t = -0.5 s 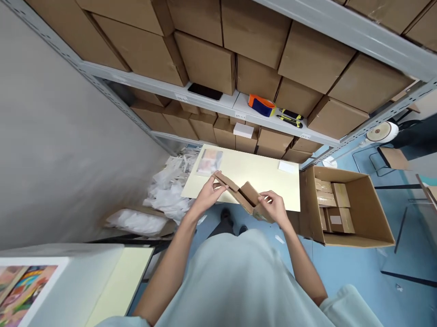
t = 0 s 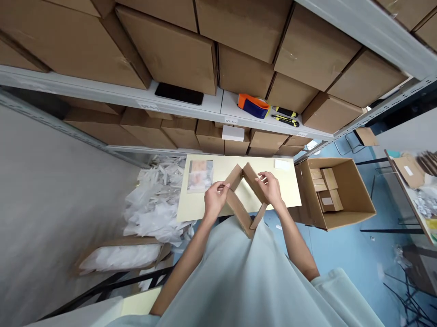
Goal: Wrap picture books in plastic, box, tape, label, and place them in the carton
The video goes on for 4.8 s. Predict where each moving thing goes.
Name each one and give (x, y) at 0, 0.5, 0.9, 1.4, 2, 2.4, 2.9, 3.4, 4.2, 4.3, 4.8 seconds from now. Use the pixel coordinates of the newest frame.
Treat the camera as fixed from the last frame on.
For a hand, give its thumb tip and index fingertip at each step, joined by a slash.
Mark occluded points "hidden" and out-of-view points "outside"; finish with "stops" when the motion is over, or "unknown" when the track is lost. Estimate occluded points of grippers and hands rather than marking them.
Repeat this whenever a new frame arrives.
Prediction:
small brown cardboard box with white label: (246, 198) (241, 191) (247, 179) (252, 176) (249, 172) (249, 172) (249, 175) (244, 178) stops
orange and blue tape dispenser: (253, 106) (253, 106) (253, 106) (253, 106) (253, 106) (253, 106) (253, 106) (253, 106) (246, 103) (246, 101) (250, 124)
left hand: (228, 185)/(227, 186) (218, 181)/(217, 183) (224, 182)/(222, 183) (250, 189)/(247, 184) (236, 174)/(230, 160) (235, 171)/(236, 170) (235, 172)/(233, 174) (231, 172)/(230, 173) (249, 111)/(249, 115) (248, 104)/(249, 109) (240, 147)/(243, 148)
right hand: (257, 179)/(257, 177) (257, 198)/(260, 206) (271, 180)/(268, 183) (260, 193)/(262, 179) (267, 174)/(266, 163) (263, 173)/(262, 170) (265, 175)/(263, 173) (260, 175)/(257, 172) (252, 110)/(253, 105) (250, 108)/(252, 104) (251, 130)/(250, 128)

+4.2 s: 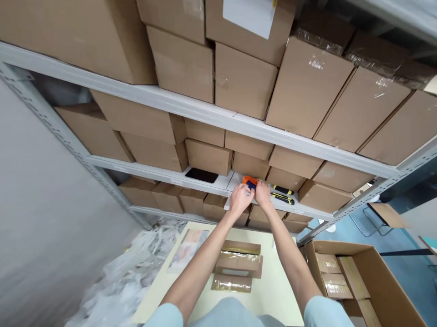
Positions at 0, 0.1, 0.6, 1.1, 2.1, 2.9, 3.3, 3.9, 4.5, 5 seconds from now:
orange and blue tape dispenser: (251, 183) (251, 183) (252, 201) (246, 248) (234, 273) (252, 254) (248, 250) (247, 255) (260, 260) (283, 268)
left hand: (251, 191)/(250, 195) (250, 187)/(251, 190) (236, 226)/(239, 226) (231, 266)/(234, 259) (216, 261)/(217, 269) (218, 249)/(216, 254) (220, 251)/(217, 260) (221, 257)/(217, 257) (225, 262)/(222, 262) (229, 261)/(222, 261)
right hand: (255, 189)/(257, 184) (253, 188)/(256, 183) (249, 208)/(250, 205) (234, 261)/(232, 255) (231, 295)/(233, 284) (249, 259)/(259, 265) (247, 251)/(255, 256) (247, 256)/(256, 261) (261, 261)/(267, 265) (282, 275)/(291, 276)

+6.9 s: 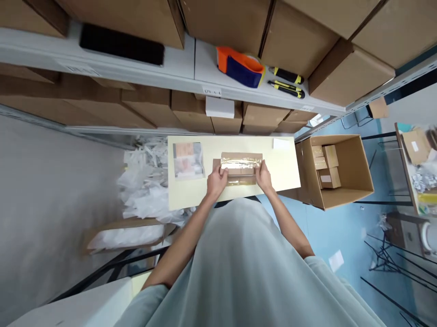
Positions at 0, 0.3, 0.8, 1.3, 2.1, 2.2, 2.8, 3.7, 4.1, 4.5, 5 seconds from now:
small brown cardboard box with white label: (240, 167) (242, 165) (242, 156) (238, 171) (239, 170) (240, 171) (235, 168) (245, 164) stops
plastic-wrapped picture books: (188, 160) (188, 160) (188, 160) (188, 160) (188, 160) (188, 160) (188, 160) (188, 160) (188, 160) (190, 165) (206, 154)
left hand: (226, 168)/(223, 166) (237, 163)/(225, 166) (219, 170)/(221, 166) (216, 180)/(217, 173) (218, 182)/(211, 174) (214, 178)/(208, 168) (229, 181)/(228, 183) (236, 174)/(241, 178) (178, 169)/(177, 164) (180, 171)/(181, 170) (197, 162)/(198, 163)
right hand: (256, 164)/(262, 159) (252, 164)/(262, 163) (260, 170)/(262, 167) (252, 177)/(255, 176) (259, 178)/(263, 175) (268, 177)/(270, 173) (253, 160)/(248, 155) (260, 152)/(257, 150) (196, 173)/(196, 166) (195, 165)/(198, 163) (222, 160)/(218, 157)

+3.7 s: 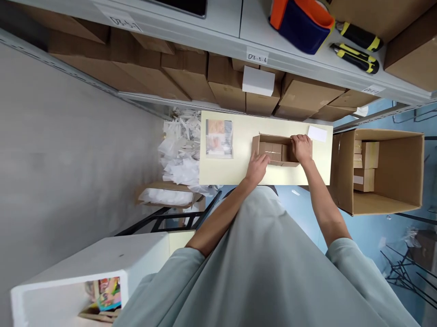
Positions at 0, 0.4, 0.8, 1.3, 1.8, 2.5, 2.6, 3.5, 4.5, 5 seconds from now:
plastic-wrapped picture books: (219, 138) (219, 137) (220, 141) (243, 134) (284, 144) (274, 152) (275, 149) (279, 145) hidden hidden
left hand: (265, 161)/(269, 165) (210, 145)/(209, 140) (210, 147)/(211, 147) (231, 142)/(231, 143) (275, 142)/(274, 123) (267, 149)/(271, 147) (263, 151)/(265, 144) (263, 150)/(260, 134) (256, 151)/(257, 148) (254, 151)/(253, 150)
right hand: (294, 140)/(290, 137) (225, 152)/(226, 144) (225, 144)/(227, 142) (258, 145)/(253, 140) (293, 146)/(288, 143) (281, 151)/(281, 147) (288, 151)/(289, 145) (297, 157)/(303, 146) (295, 151)/(291, 150) (294, 150)/(290, 151)

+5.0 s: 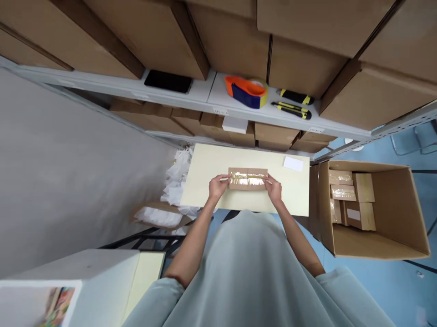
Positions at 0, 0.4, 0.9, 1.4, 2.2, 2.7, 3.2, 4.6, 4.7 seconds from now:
orange and blue tape dispenser: (247, 91) (247, 91) (240, 90) (238, 142) (230, 179) (239, 183) (255, 194) (256, 179) (256, 180)
left hand: (229, 179)/(229, 178) (225, 180)/(226, 179) (232, 100)/(233, 106) (209, 169)/(213, 159) (187, 175)/(195, 165) (196, 186)/(201, 188) (166, 240)/(145, 217) (232, 177)/(227, 176) (231, 176)/(228, 175)
right hand: (264, 180)/(262, 180) (255, 176)/(255, 179) (240, 102)/(242, 93) (212, 159)/(220, 149) (218, 199)/(219, 189) (237, 196)/(235, 193) (252, 199)/(247, 200) (246, 184)/(253, 182) (246, 184)/(252, 183)

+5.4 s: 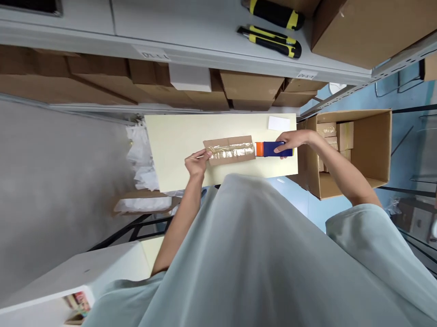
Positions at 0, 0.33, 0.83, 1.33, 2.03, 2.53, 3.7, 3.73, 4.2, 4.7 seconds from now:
small brown cardboard box with white label: (230, 150) (230, 150) (230, 150) (230, 150) (230, 150) (222, 152) (209, 144) (209, 146) (204, 152) (204, 152)
orange and blue tape dispenser: (274, 149) (275, 145) (264, 134) (250, 119) (179, 5) outside outside outside outside (173, 6)

